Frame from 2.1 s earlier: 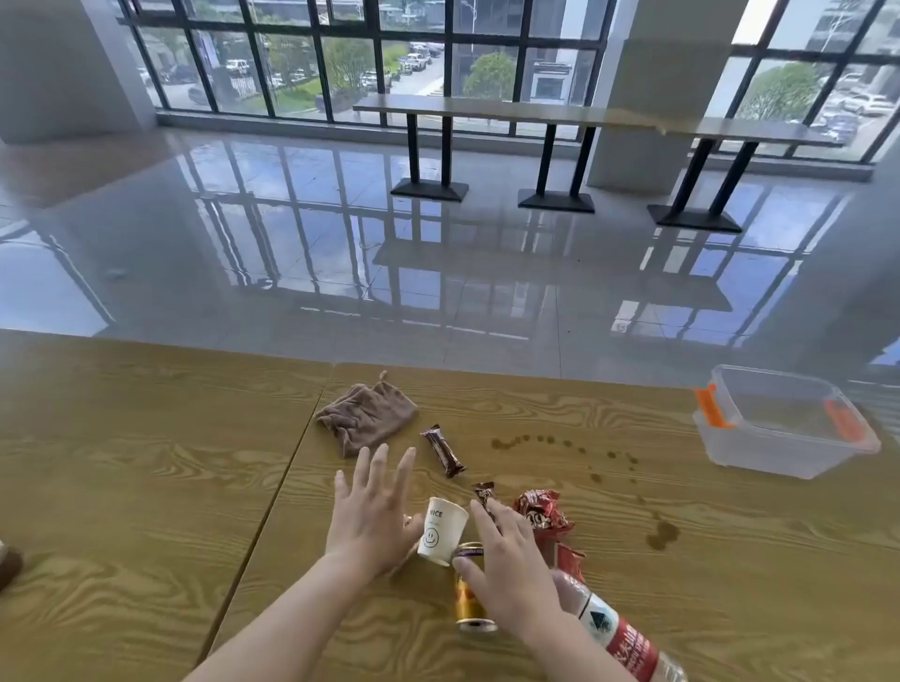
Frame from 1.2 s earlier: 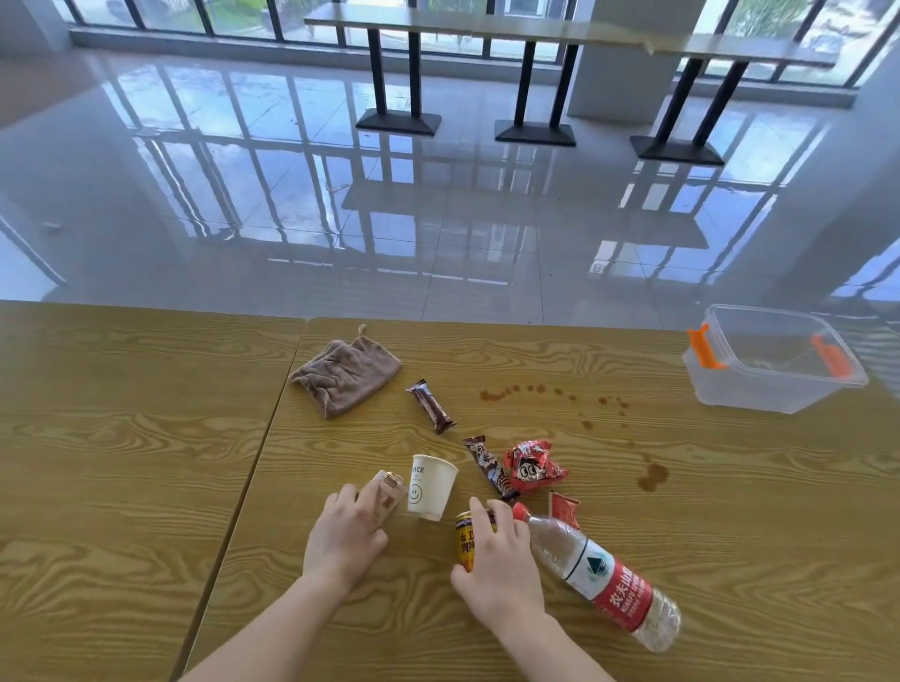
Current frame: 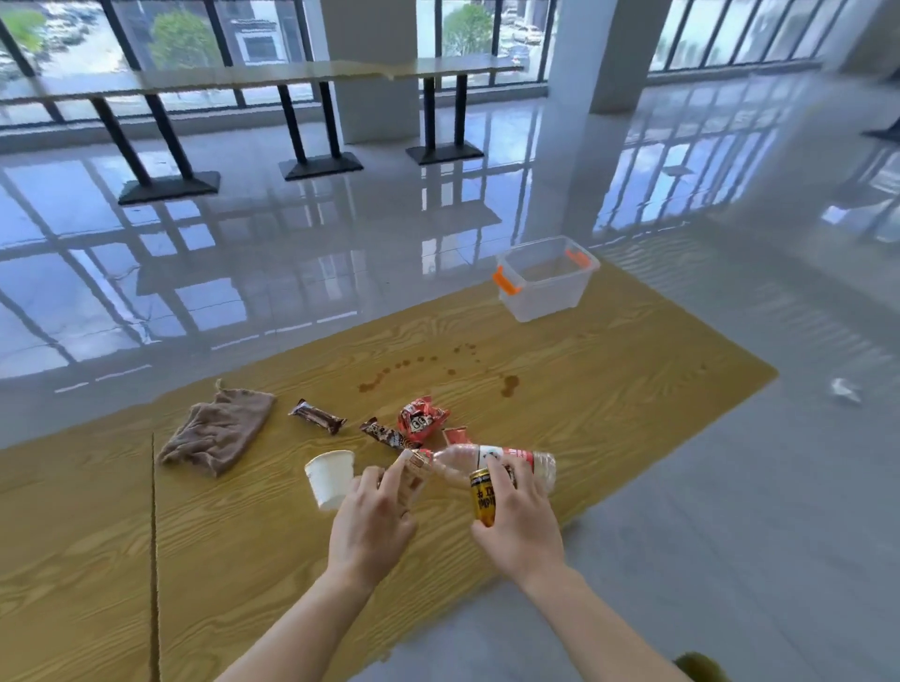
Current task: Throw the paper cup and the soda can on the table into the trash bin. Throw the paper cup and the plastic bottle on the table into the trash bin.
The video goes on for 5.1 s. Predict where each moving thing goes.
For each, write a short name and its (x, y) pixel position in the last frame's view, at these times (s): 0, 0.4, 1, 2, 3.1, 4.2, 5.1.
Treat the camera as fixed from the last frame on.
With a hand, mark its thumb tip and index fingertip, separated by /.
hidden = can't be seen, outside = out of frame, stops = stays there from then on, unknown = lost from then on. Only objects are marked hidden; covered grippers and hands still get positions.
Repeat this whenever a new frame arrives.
small beige carton: (413, 472) (537, 508) (674, 661) outside stops
gold soda can: (484, 498) (625, 555) outside outside stops
white paper cup: (330, 480) (330, 480) (330, 480) (330, 480) (330, 480) (330, 480) (334, 460)
plastic water bottle with red cap: (495, 463) (495, 463) (495, 463) (495, 463) (495, 463) (495, 463) (475, 462)
left hand: (406, 517)/(404, 452) (570, 559)/(573, 490) outside/(759, 649) outside (751, 638)/(743, 578) (395, 483)/(373, 437) (346, 478)/(318, 438)
right hand: (474, 519)/(491, 452) (628, 579)/(660, 517) outside outside outside/(802, 663) (519, 463)/(520, 423) (480, 475)/(467, 433)

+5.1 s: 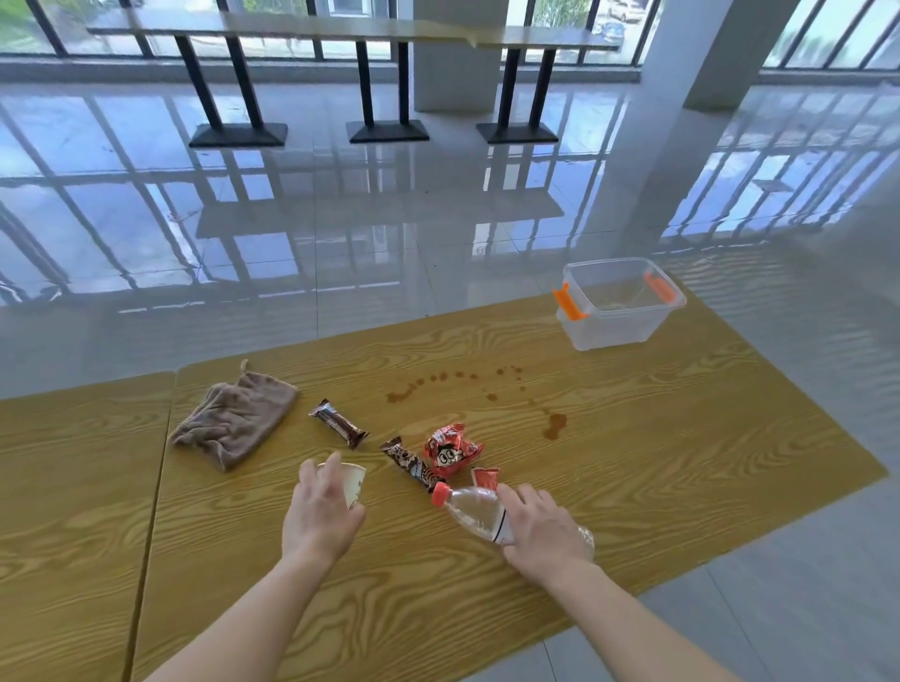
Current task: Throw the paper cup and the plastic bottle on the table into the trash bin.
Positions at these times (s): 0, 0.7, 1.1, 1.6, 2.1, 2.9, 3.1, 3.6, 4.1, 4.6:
white paper cup: (347, 484) (445, 501) (591, 569) outside outside outside outside outside stops
plastic water bottle with red cap: (503, 519) (564, 564) (715, 669) outside outside outside outside outside stops
left hand: (357, 507)/(334, 455) (442, 542)/(445, 471) (604, 631)/(613, 547) outside outside outside outside outside outside outside
right hand: (507, 537)/(499, 483) (572, 603)/(574, 547) outside/(743, 665) outside outside outside outside outside outside outside

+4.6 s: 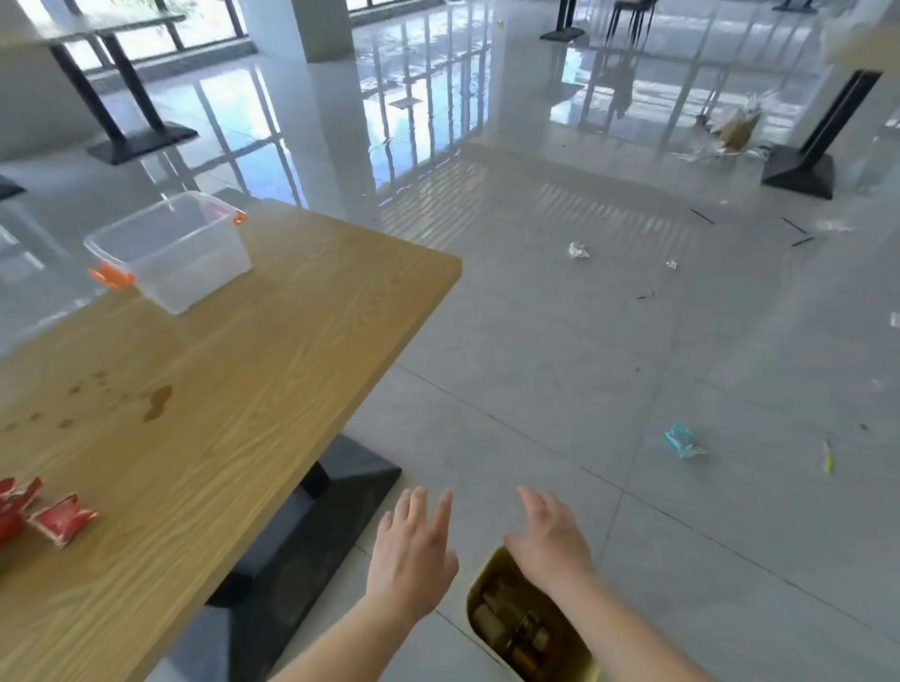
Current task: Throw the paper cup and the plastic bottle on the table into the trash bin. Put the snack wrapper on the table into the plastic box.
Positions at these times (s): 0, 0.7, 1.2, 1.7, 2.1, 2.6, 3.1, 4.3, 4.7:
clear plastic box with orange latches: (172, 252) (172, 252) (172, 252) (172, 252) (173, 248) (190, 261) (142, 270) outside outside
left hand: (456, 541)/(447, 483) (246, 478)/(217, 411) (72, 420)/(38, 358) (93, 310)/(55, 264) (108, 239)/(74, 221) (123, 257)/(92, 238) (57, 278)/(22, 244) outside outside
right hand: (506, 528)/(521, 484) (351, 443)/(366, 394) (185, 367)/(206, 319) (188, 263)/(202, 232) (206, 212)/(206, 190) (220, 210)/(220, 207) (184, 221)/(182, 218) outside outside

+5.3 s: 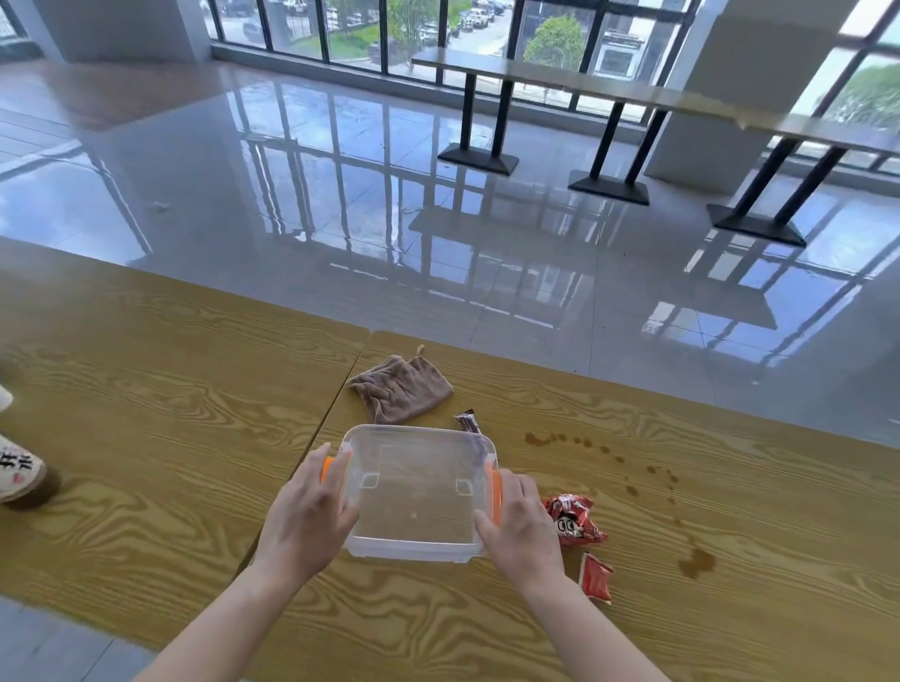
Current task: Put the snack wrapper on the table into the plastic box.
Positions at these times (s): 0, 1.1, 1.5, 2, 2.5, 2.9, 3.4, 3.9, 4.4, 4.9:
crumpled red snack bag: (571, 519) (594, 518) (589, 521) (599, 497) (558, 453) (457, 450) (405, 468) (401, 508) stops
small red snack packet: (596, 578) (591, 576) (598, 575) (622, 553) (601, 498) (517, 464) (457, 471) (464, 478) stops
left hand: (345, 505)/(343, 451) (574, 536)/(599, 497) (567, 534)/(585, 512) (580, 518)/(599, 491) (547, 491)/(563, 451) (449, 494)/(469, 448) (400, 496)/(415, 457) (396, 492)/(407, 445) (453, 423)/(463, 389) (482, 404)/(502, 398)
right hand: (478, 511)/(496, 477) (589, 573)/(598, 561) (602, 564)/(608, 566) (628, 551)/(630, 551) (602, 499)/(608, 495) (515, 467)/(516, 459) (453, 474)/(454, 468) (473, 464)/(462, 444) (534, 463)/(532, 435) (515, 499)/(529, 481)

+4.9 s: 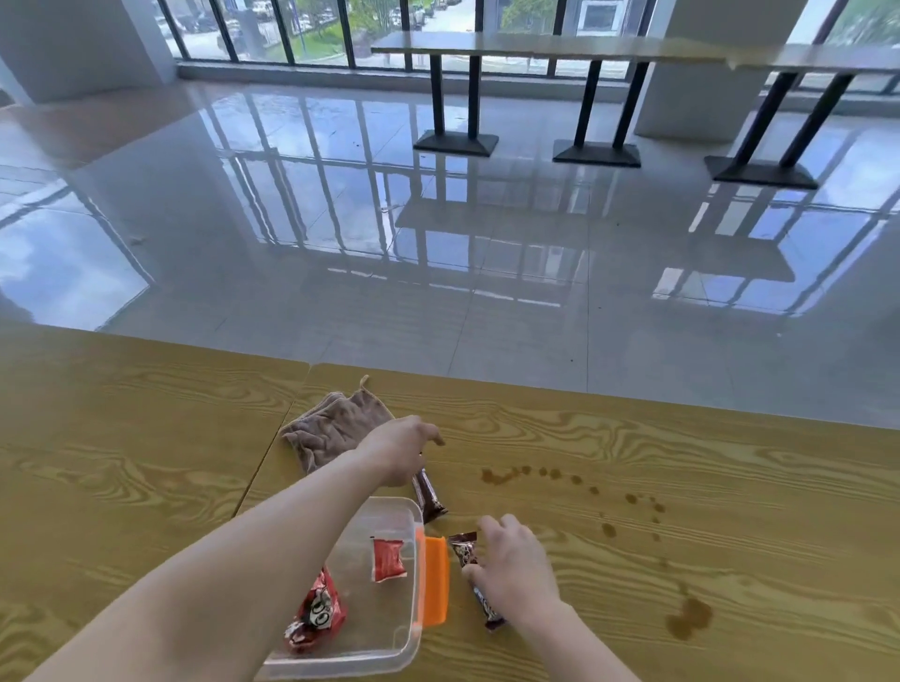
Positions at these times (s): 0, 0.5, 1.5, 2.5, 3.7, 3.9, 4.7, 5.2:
clear plastic box with orange latches: (345, 588) (345, 588) (345, 588) (345, 588) (376, 550) (424, 542) (612, 540) (751, 524)
brown and silver snack bar: (426, 492) (424, 487) (325, 470) (233, 626) (284, 672) stops
dark patterned snack bar: (477, 578) (470, 541) (443, 494) (713, 501) stops
left hand: (417, 452)/(443, 439) (410, 478)/(429, 478) (346, 499)/(352, 474) (291, 594)/(319, 549) (274, 547)/(282, 476) (325, 534)/(340, 465) (522, 496)/(557, 431) (705, 480)/(736, 425)
right hand: (462, 565)/(480, 538) (480, 562)/(480, 549) (461, 509)/(457, 477) (357, 544)/(359, 510) (449, 525)/(466, 471) (508, 518)/(520, 467) (761, 568)/(759, 549) outside

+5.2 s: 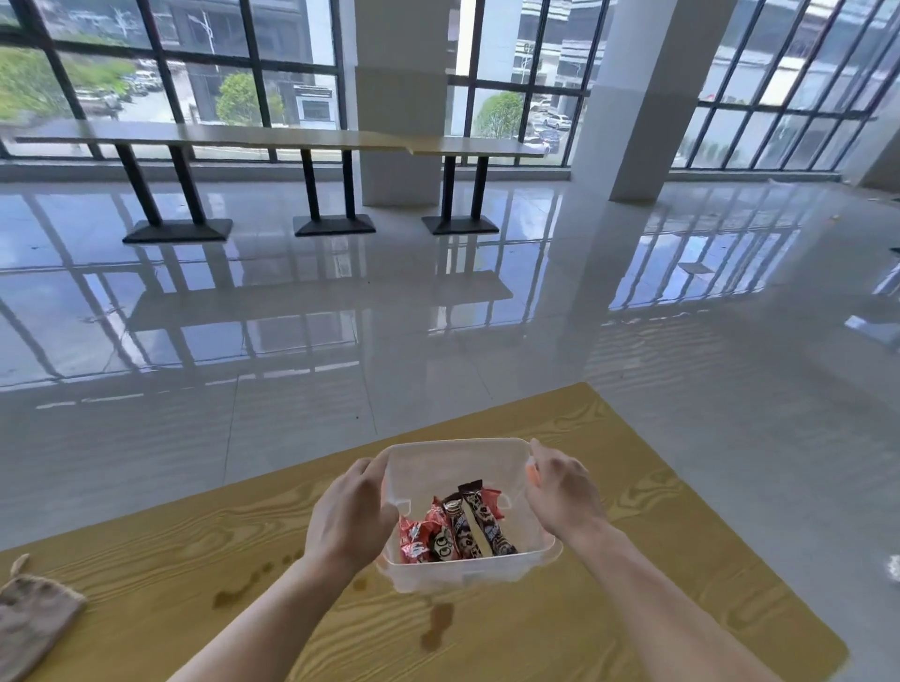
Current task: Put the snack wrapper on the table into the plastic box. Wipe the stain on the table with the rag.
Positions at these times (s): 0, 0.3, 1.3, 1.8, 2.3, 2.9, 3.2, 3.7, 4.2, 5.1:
clear plastic box with orange latches: (463, 515) (495, 455) (500, 440) (509, 429) stops
brown cloth rag: (31, 619) (31, 619) (31, 619) (31, 619) (31, 619) (31, 619) (0, 651) (119, 662) outside (484, 661)
left hand: (385, 505)/(396, 447) (449, 449)/(446, 405) (475, 416)/(449, 388) (414, 461)/(387, 414) (230, 605)/(186, 542) outside outside outside outside outside
right hand: (538, 465)/(533, 446) (555, 400)/(546, 393) (549, 399)/(549, 370) (490, 420)/(483, 389) (333, 504)/(328, 448) (89, 680)/(100, 607) outside outside outside outside/(455, 623)

